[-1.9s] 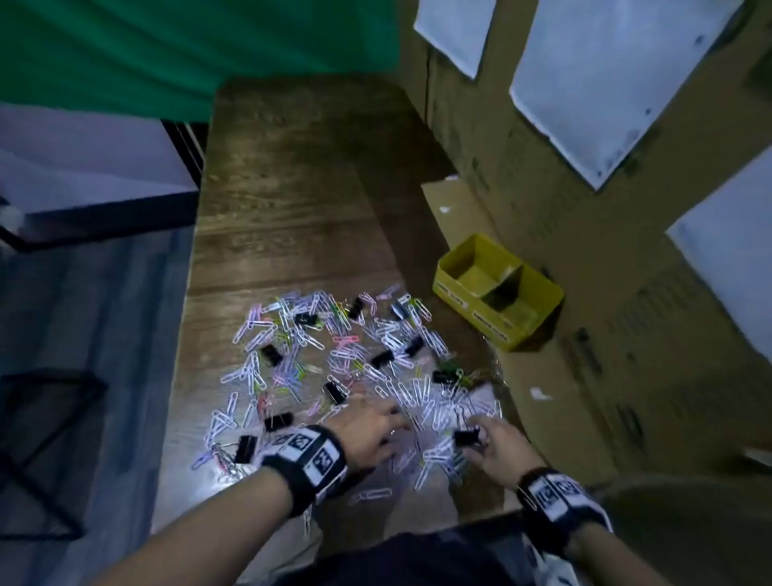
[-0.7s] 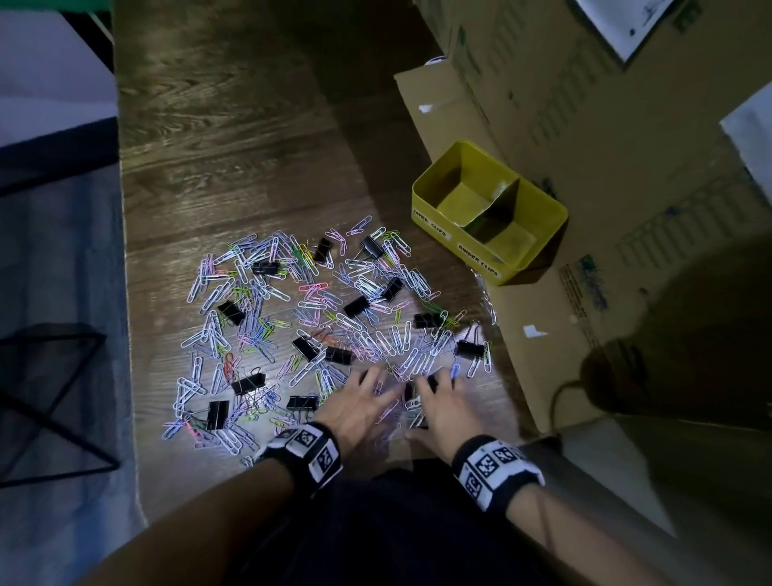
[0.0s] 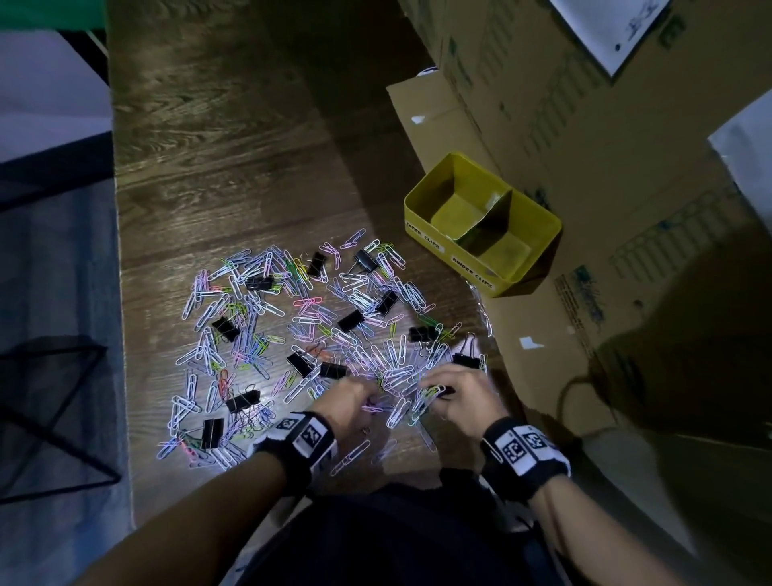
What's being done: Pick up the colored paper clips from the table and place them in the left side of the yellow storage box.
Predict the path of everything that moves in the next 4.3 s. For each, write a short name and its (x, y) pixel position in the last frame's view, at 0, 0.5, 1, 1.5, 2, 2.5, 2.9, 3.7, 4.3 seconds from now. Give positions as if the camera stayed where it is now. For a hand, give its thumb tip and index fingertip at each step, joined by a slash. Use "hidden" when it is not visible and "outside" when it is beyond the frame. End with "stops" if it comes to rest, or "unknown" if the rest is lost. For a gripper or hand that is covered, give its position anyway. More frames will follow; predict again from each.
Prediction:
black binder clip: (466, 361) (466, 361) (466, 361) (466, 361) (461, 367) (515, 334) (521, 336) stops
black binder clip: (422, 333) (422, 333) (428, 322) (434, 309) (408, 318) (371, 330) stops
bunch of colored paper clips: (370, 400) (404, 257) hidden hidden hidden hidden hidden hidden hidden
bunch of colored paper clips: (426, 398) (473, 304) (473, 188) (454, 208) (436, 227) (436, 227) (436, 227) (436, 227) hidden
bunch of colored paper clips: hidden hidden hidden hidden hidden hidden hidden (389, 352) (427, 202)
bunch of colored paper clips: hidden hidden hidden hidden hidden hidden hidden (427, 368) (483, 269)
left hand: (370, 410)/(380, 401) (392, 272)/(398, 261) (434, 228)/(446, 226) (423, 344)/(429, 326) (354, 354)/(368, 335) (449, 360)/(460, 326) (415, 396)/(432, 350) (389, 349)/(394, 348) (430, 201)/(430, 196)
right hand: (428, 402)/(415, 387) (464, 313)/(472, 282) (467, 192)/(467, 170) (439, 235)/(437, 225) (461, 375)/(450, 355) (514, 344)/(510, 324) (418, 405)/(450, 360) (430, 377)/(427, 357) (481, 293)/(490, 266)

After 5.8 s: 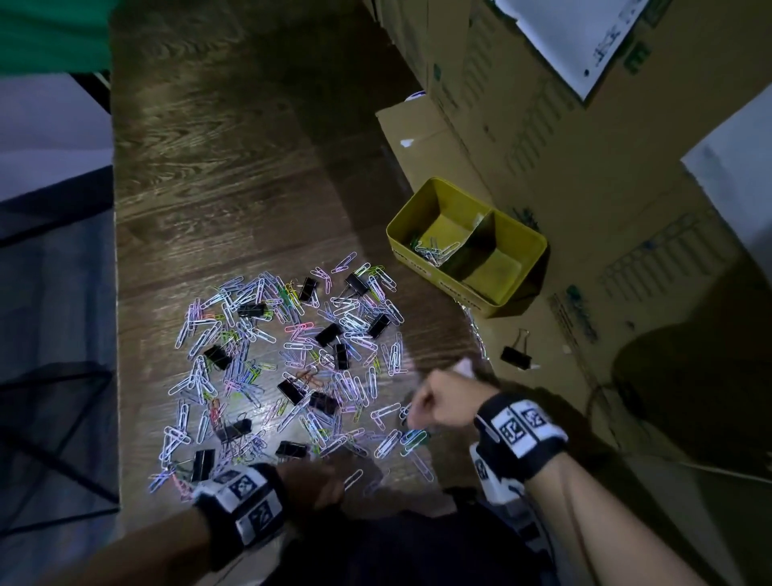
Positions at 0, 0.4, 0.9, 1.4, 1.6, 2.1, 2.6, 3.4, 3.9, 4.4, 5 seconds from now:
black binder clip: (291, 390) (291, 390) (291, 390) (291, 390) (291, 390) (291, 390) (291, 390) (291, 390) (260, 377) stops
black binder clip: (323, 402) (323, 402) (323, 402) (323, 402) (323, 402) (323, 402) (323, 402) (323, 402) (295, 392) stops
bunch of colored paper clips: hidden (389, 422) (384, 415) (374, 410) (364, 401) (407, 215) hidden hidden hidden hidden hidden
bunch of colored paper clips: (413, 437) (411, 424) (405, 404) (408, 408) (421, 401) (448, 326) (444, 200) (434, 248) stops
bunch of colored paper clips: hidden hidden hidden hidden hidden hidden hidden hidden (357, 400) (366, 392) (348, 386)
bunch of colored paper clips: hidden hidden hidden hidden hidden hidden hidden hidden (389, 414) (382, 400) (411, 379)
left hand: (371, 522)/(329, 528) (381, 441)/(380, 441) (375, 432)/(389, 412) (366, 415)/(371, 406) (360, 413)/(365, 404) (405, 224)/(404, 211) (421, 229)/(425, 228) (394, 421)/(407, 414) (353, 434)/(353, 393) (360, 425)/(371, 410) (337, 400)/(339, 391)
right hand: (409, 426)/(409, 424) (399, 442)/(409, 417) (413, 436)/(396, 395) (411, 412)/(405, 394) (415, 405)/(415, 387) (440, 335)/(444, 310) (437, 207)/(441, 187) (406, 336)/(397, 325) (376, 460)/(401, 379) (398, 416)/(384, 407) (413, 390)/(411, 379)

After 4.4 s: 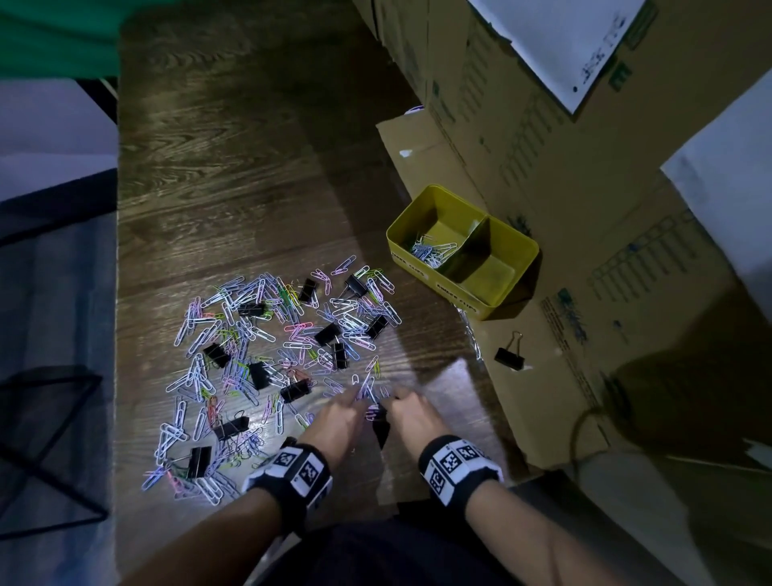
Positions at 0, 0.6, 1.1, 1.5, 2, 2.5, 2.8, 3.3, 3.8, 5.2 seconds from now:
black binder clip: (340, 355) (340, 355) (340, 355) (340, 355) (340, 355) (340, 355) (329, 342) stops
bunch of colored paper clips: (363, 391) (346, 384) (422, 230) hidden hidden hidden hidden hidden hidden hidden
bunch of colored paper clips: (379, 400) (407, 379) (427, 287) (438, 216) (423, 248) (432, 251) (432, 251) (432, 251) (432, 251) hidden
bunch of colored paper clips: hidden hidden hidden hidden hidden (389, 401) (361, 396) (373, 399) (380, 392) (420, 242)
left hand: (357, 423)/(368, 408) (335, 398)/(337, 389) (408, 246)/(411, 232) (428, 255)/(424, 253) (340, 403)/(350, 408) (358, 405)/(372, 410) (327, 395)/(343, 363) (355, 426)/(363, 409) (348, 403)/(349, 394) (373, 328)/(398, 320)
right hand: (394, 414)/(381, 407) (410, 389)/(408, 378) (426, 298)/(427, 286) (441, 229)/(443, 214) (423, 252)/(416, 235) (389, 431)/(389, 362) (383, 429)/(385, 372) (393, 399)/(382, 390) (377, 404)/(382, 392) (415, 241)/(421, 220)

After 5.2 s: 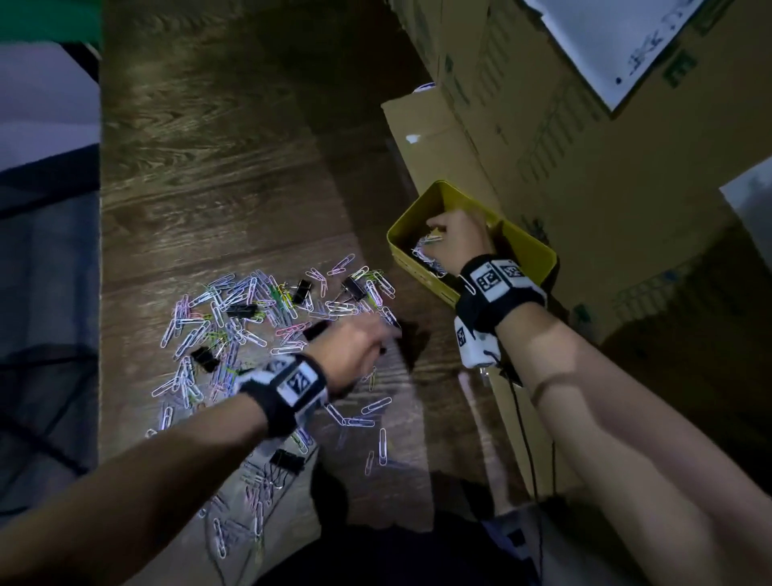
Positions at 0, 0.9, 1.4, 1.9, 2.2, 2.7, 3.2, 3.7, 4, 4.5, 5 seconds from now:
bunch of colored paper clips: (427, 245) (438, 258) (438, 258) (438, 258) (438, 258) (438, 258) (438, 258) hidden hidden hidden hidden
bunch of colored paper clips: hidden hidden hidden hidden hidden (356, 416) (357, 423) (359, 348) (435, 210) hidden hidden
bunch of colored paper clips: hidden (354, 436) (358, 436) (360, 433) (359, 432) (376, 420) (387, 404) (443, 297) (463, 195) (438, 236) (425, 260)
left hand: (371, 341)/(399, 332) (330, 443)/(339, 425) (337, 448)/(365, 410) (345, 433)/(352, 416) (353, 428)/(360, 404) (337, 420)/(348, 407) (344, 420)/(354, 403) (351, 354)/(358, 355) (426, 214)/(430, 213) (377, 242)/(403, 245) (179, 463)/(189, 436)
right hand: (422, 245)/(429, 221) (377, 452)/(375, 452) (380, 448)/(377, 414) (384, 439)/(379, 424) (387, 437)/(379, 420) (408, 423)/(394, 419) (394, 411)/(400, 422) (443, 307)/(437, 317) (467, 204)/(461, 212) (445, 241)/(446, 230) (294, 454)/(270, 436)

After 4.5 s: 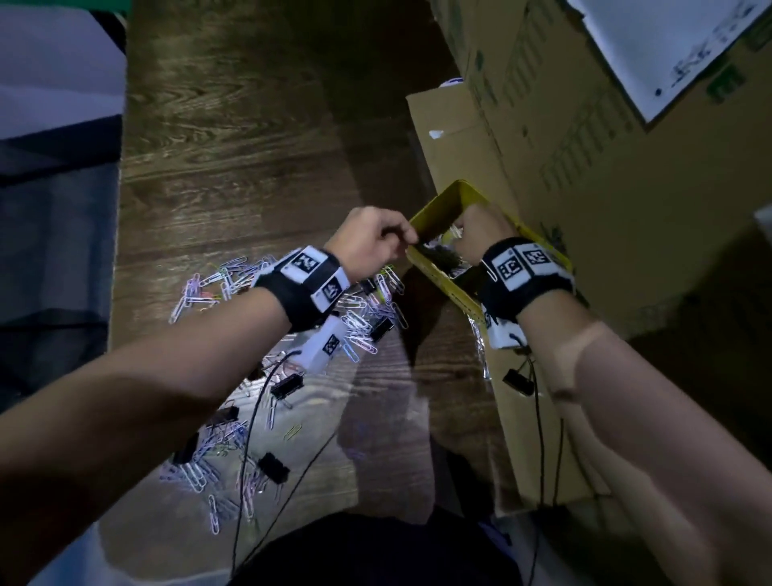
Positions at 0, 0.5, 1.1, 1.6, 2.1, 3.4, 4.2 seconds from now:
black binder clip: (185, 449) (187, 449) (191, 448) (205, 417) (190, 370) (197, 355) (197, 355)
black binder clip: (223, 417) (223, 417) (223, 417) (216, 419) (195, 372) (185, 350) (185, 350)
black binder clip: (273, 469) (273, 469) (271, 479) (341, 390) (353, 380) stops
bunch of colored paper clips: (451, 236) (436, 260) hidden hidden hidden hidden hidden
bunch of colored paper clips: hidden hidden (244, 469) (244, 469) (244, 469) (239, 460) (258, 449)
left hand: (389, 238)/(415, 243) (178, 441)/(189, 416) (189, 471)/(182, 445) (200, 443)/(185, 413) (183, 383)/(174, 384) (203, 541)/(199, 486) (216, 466)/(233, 445)
right hand: (457, 242)/(459, 230) (291, 442)/(269, 422) (277, 481)/(260, 466) (325, 408)/(328, 390) (340, 418)/(355, 394) (232, 507)/(247, 427) (270, 461)/(257, 439)

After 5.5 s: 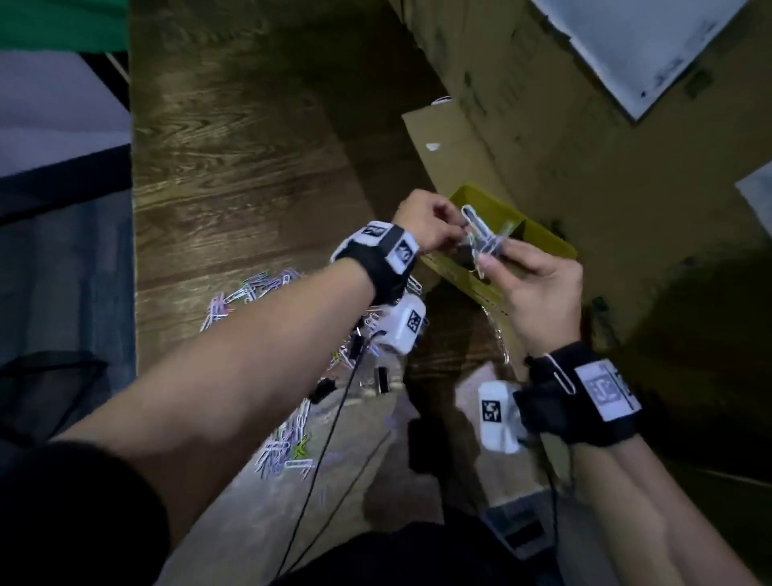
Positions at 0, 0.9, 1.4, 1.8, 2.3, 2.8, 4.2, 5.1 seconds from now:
bunch of colored paper clips: (481, 237) (459, 248) (459, 248) (459, 248) (459, 248) (459, 248) hidden hidden
bunch of colored paper clips: hidden (285, 441) (292, 458) (294, 447) (281, 448) (259, 407) hidden hidden
bunch of colored paper clips: hidden hidden hidden hidden (317, 440) (338, 397) (447, 239) (442, 254)
left hand: (465, 233)/(465, 228) (295, 382)/(308, 380) (290, 479)/(293, 444) (284, 467)/(293, 429) (282, 455)/(285, 434) (267, 405)/(269, 384) (366, 272)/(381, 276) (262, 449)/(275, 409)
right hand: (479, 258)/(496, 229) (369, 310)/(361, 304) (299, 509)/(301, 501) (309, 473)/(299, 430) (323, 438)/(319, 427) (340, 403)/(340, 385) (448, 241)/(447, 229) (353, 424)/(326, 409)

